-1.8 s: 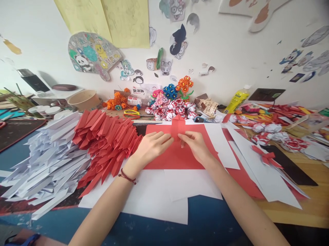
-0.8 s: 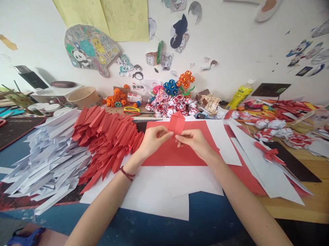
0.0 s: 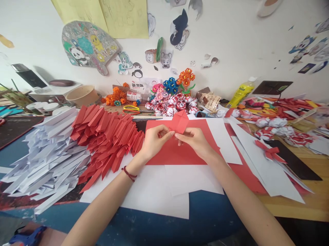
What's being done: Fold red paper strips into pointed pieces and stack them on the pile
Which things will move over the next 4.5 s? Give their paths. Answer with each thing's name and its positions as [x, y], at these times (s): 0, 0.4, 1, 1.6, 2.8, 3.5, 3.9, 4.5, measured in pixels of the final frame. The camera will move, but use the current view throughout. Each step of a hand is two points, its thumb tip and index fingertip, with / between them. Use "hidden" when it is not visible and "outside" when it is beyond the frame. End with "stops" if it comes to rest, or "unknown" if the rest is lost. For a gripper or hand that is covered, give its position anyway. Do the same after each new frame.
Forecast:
red paper strip with pointed ends: [178, 124] [179, 124] [178, 124] [180, 123] [171, 140] stops
left hand: [174, 132]/[170, 137] [175, 132]/[169, 138] [173, 130]/[171, 139] [177, 136]/[173, 142] [165, 143]/[161, 144] [168, 137]/[168, 138] [166, 137]/[169, 136] [166, 136]/[171, 135]
right hand: [177, 135]/[174, 135] [178, 134]/[176, 136] [177, 134]/[177, 137] [178, 133]/[179, 136] [178, 141]/[178, 135] [179, 138]/[182, 139] [181, 137]/[179, 135] [182, 136]/[178, 137]

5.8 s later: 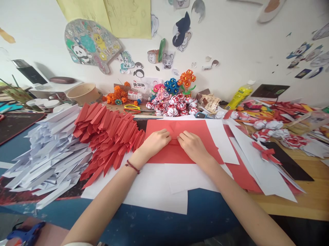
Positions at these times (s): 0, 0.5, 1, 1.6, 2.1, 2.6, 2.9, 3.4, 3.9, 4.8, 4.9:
left hand: [170, 141]/[167, 143] [169, 142]/[167, 144] [166, 142]/[167, 144] [167, 141]/[172, 140] [166, 139]/[168, 142] [165, 139]/[168, 142] [165, 140]/[169, 142] [164, 143]/[169, 136] [168, 141]/[166, 142] stops
right hand: [184, 139]/[182, 144] [185, 140]/[182, 146] [188, 141]/[181, 145] [188, 141]/[181, 142] [189, 141]/[176, 137] [187, 139]/[179, 138] [186, 139]/[179, 139] [185, 143]/[179, 136] [181, 143]/[182, 142] stops

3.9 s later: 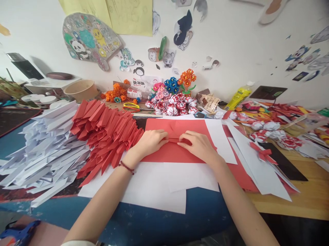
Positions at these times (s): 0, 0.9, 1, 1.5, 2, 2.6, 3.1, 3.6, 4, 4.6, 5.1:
left hand: [167, 139]/[165, 141] [166, 138]/[164, 139] [167, 137]/[164, 140] [167, 137]/[163, 139] [166, 136]/[168, 135] [167, 140]/[172, 142] [160, 140]/[164, 143] [161, 141]/[163, 144] [161, 140]/[164, 143] [170, 140]/[168, 140] [171, 136]/[167, 136]
right hand: [181, 142]/[181, 141] [180, 139]/[181, 141] [180, 139]/[181, 141] [180, 138]/[181, 141] [180, 138]/[182, 139] [180, 138]/[182, 139] [180, 139]/[182, 139] [177, 139]/[181, 132] [183, 140]/[185, 131] [180, 138]/[178, 137] [177, 137]/[176, 136]

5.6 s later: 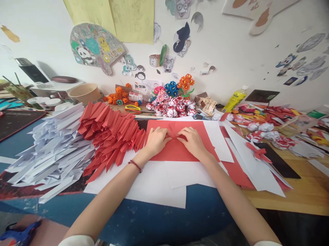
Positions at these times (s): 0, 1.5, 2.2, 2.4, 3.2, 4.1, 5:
red paper strip with pointed ends: [174, 138] [173, 137] [174, 136] [174, 134] [154, 140] [169, 147] [174, 146]
left hand: [170, 138]/[169, 137] [171, 139]/[165, 140] [168, 137]/[168, 138] [166, 137]/[167, 135] [144, 153]/[147, 148] [159, 150]/[156, 149] [130, 141]/[130, 145]
right hand: [179, 137]/[177, 137] [181, 137]/[177, 138] [184, 134]/[182, 136] [184, 133]/[182, 136] [183, 131]/[179, 132] [180, 136]/[179, 139] [179, 136]/[177, 139]

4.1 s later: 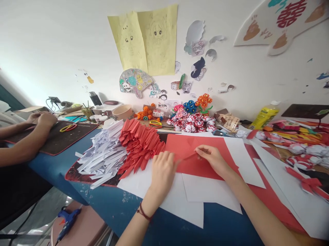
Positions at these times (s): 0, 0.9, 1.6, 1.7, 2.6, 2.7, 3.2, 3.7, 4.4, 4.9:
red paper strip with pointed ends: [186, 159] [191, 158] [192, 162] [191, 163] [187, 158] [184, 155] [192, 161] stops
left hand: [177, 160]/[175, 158] [154, 150]/[153, 153] [163, 154]/[164, 157] [171, 157]/[171, 162] [178, 164]/[180, 164] [173, 162]/[175, 161] [151, 155]/[152, 158] stops

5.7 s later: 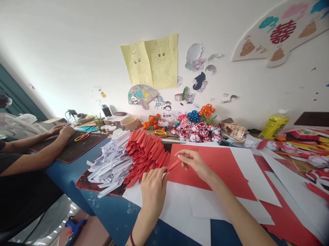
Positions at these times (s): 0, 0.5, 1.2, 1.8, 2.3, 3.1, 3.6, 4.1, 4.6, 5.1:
small red paper rectangle: [196, 152] [196, 152] [196, 152] [196, 152] [196, 152] [205, 154] [198, 151] [197, 146] [199, 149] [201, 148]
left hand: [167, 173]/[167, 171] [167, 170]/[169, 173] [144, 148]/[142, 150] [144, 150]/[142, 152] [185, 165]/[185, 170] [208, 166]/[202, 161] [198, 146]/[197, 145] [193, 144]/[193, 144] [196, 149]/[193, 146] [201, 150]/[200, 147]
right hand: [179, 155]/[175, 156] [183, 157]/[179, 158] [185, 155]/[180, 151] [184, 156]/[179, 153] [219, 145]/[217, 142] [213, 154]/[208, 150] [202, 154]/[200, 147] [202, 151]/[202, 151] [201, 150]/[203, 155] [203, 149]/[200, 153]

